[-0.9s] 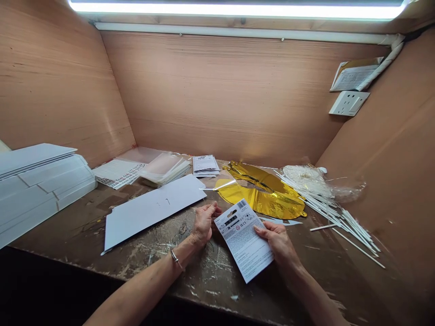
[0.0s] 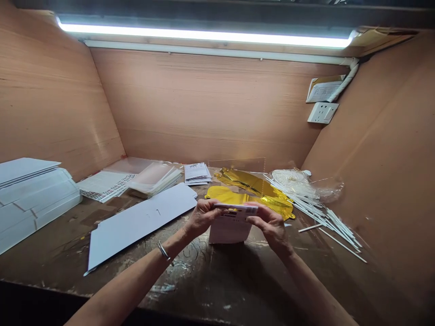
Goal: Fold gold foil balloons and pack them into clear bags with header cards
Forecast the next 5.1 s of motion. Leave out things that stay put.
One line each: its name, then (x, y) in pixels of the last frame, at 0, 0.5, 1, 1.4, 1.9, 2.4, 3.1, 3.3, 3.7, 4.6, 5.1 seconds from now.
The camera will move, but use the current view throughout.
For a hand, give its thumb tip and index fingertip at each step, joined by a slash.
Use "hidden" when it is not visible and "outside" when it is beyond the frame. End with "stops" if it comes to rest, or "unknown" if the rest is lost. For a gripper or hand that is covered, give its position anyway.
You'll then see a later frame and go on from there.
printed header card: (231, 224) (231, 224) (230, 220) (228, 212) (231, 211) (229, 213) (244, 207) (239, 206) (233, 208) (227, 220) (227, 224)
clear plastic bag: (237, 183) (232, 208) (231, 216) (229, 218) (232, 216) (231, 218) (245, 209) (241, 209) (235, 211) (229, 228) (228, 231)
white straw: hidden hidden hidden hidden hidden (295, 223) (262, 214) (260, 212) (253, 214) hidden hidden
left hand: (227, 210)/(229, 209) (223, 232)/(227, 226) (220, 223)/(224, 221) (223, 211)/(216, 207) (234, 231)/(233, 220) (226, 228)/(231, 226) (243, 213)/(237, 214) (243, 214)/(240, 216) (244, 219)/(241, 222) (241, 224)/(235, 214) (240, 230)/(238, 214)
right hand: (247, 218)/(246, 208) (240, 231)/(236, 228) (241, 229)/(236, 228) (243, 216)/(244, 218) (309, 213)/(306, 212) (301, 204)/(300, 204) (275, 218)/(274, 226) (270, 215)/(270, 222) (259, 212)/(258, 213) (249, 242)/(247, 237) (249, 249)/(248, 252)

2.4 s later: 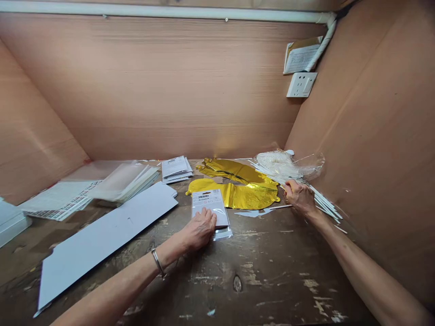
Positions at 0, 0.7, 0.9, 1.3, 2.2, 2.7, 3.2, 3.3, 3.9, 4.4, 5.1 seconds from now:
printed header card: (210, 209) (225, 198) (221, 197) (214, 201) (211, 214) (213, 218) (214, 221) (212, 221) (210, 221) (211, 223) (208, 200)
clear plastic bag: (212, 215) (227, 200) (223, 200) (216, 204) (214, 222) (214, 225) (216, 227) (214, 227) (211, 224) (212, 225) (209, 202)
white straw: (280, 206) (242, 207) (240, 205) (235, 207) hidden hidden hidden hidden hidden hidden hidden
left hand: (209, 226)/(214, 222) (224, 208)/(219, 209) (224, 209)/(222, 211) (225, 214)/(223, 216) (223, 219)/(218, 208) (224, 225)/(221, 207) (221, 227)/(222, 213) (216, 235)/(219, 223) (202, 248)/(204, 256) (199, 257)/(203, 244) (186, 221)/(187, 218)
right hand: (285, 187)/(284, 187) (255, 210)/(256, 217) (250, 208)/(251, 215) (240, 205)/(240, 205) (233, 237)/(230, 233) (233, 245)/(233, 248) (307, 213)/(297, 206) (285, 222)/(269, 212) (228, 235)/(232, 243) (226, 235)/(230, 241) (221, 222)/(224, 209)

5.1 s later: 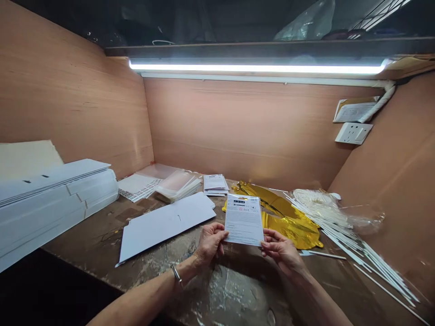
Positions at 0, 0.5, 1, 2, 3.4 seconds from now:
printed header card: (244, 220) (217, 180) (213, 179) stops
clear plastic bag: (244, 222) (217, 181) (213, 180) stops
gold foil balloon: (282, 227) (282, 227) (270, 222) (281, 216) (278, 148)
left hand: (228, 231)/(227, 230) (213, 177)/(212, 178) (279, 214)/(278, 206) (287, 205)/(287, 211) (258, 145)/(259, 149)
right hand: (262, 242)/(263, 232) (239, 245)/(230, 231) (296, 223)/(295, 221) (317, 204)/(318, 215) (328, 185)/(335, 175)

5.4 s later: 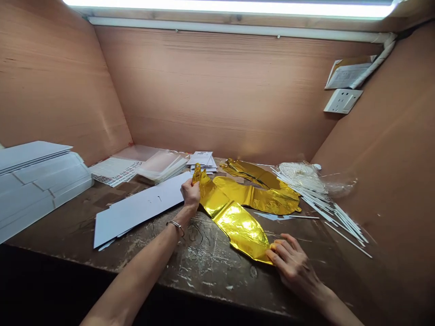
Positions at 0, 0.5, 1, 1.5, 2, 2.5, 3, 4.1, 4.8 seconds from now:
gold foil balloon: (232, 220) (240, 223) (224, 220) (220, 220) (222, 219) (232, 220) (237, 220) (236, 221) (231, 228)
left hand: (201, 182)/(201, 182) (252, 243)/(249, 243) (235, 228)/(235, 228) (237, 255)/(238, 234) (228, 247)/(235, 231) (245, 243)/(250, 231) (233, 250)/(238, 237) (229, 220)/(230, 213) (226, 211)/(231, 213)
right hand: (276, 255)/(267, 254) (273, 246)/(266, 247) (221, 213)/(224, 217) (217, 214)/(222, 214) (221, 203)/(220, 203) (245, 236)/(244, 239) (248, 237)/(242, 237) (248, 232)/(244, 229) (241, 223)/(243, 226)

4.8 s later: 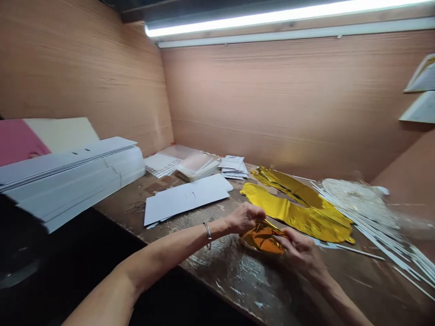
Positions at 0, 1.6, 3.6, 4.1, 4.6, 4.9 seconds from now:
gold foil balloon: (264, 238) (270, 247) hidden hidden hidden hidden
printed header card: (188, 197) (254, 231) (248, 220) (258, 208) (266, 198) (270, 192)
clear plastic bag: hidden hidden (196, 160) (199, 158) (203, 155) (240, 189)
left hand: (259, 219)/(264, 223) (240, 218)/(237, 209) (219, 180)/(221, 183) unknown
right hand: (275, 235)/(277, 239) (280, 245)/(288, 254) (257, 219)/(250, 224) unknown

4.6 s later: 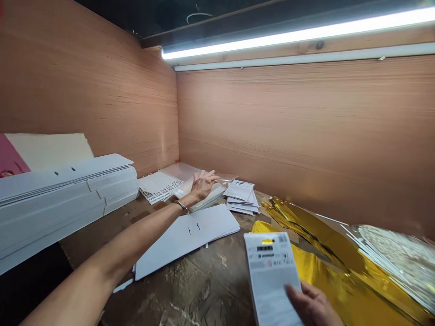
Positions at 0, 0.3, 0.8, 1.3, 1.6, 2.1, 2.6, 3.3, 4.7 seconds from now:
printed header card: (292, 270) (299, 259) (334, 315) outside outside outside outside outside (290, 300)
clear plastic bag: (205, 185) (253, 254) (291, 320) (269, 286) (265, 285) (283, 306) (287, 300) (330, 297) (307, 294)
left hand: (217, 183)/(220, 182) (269, 271)/(282, 259) (295, 321)/(292, 325) (266, 292)/(264, 303) (266, 292)/(267, 303) (261, 296)/(264, 306) (273, 324)/(267, 313) (304, 315)/(308, 299) outside/(281, 315)

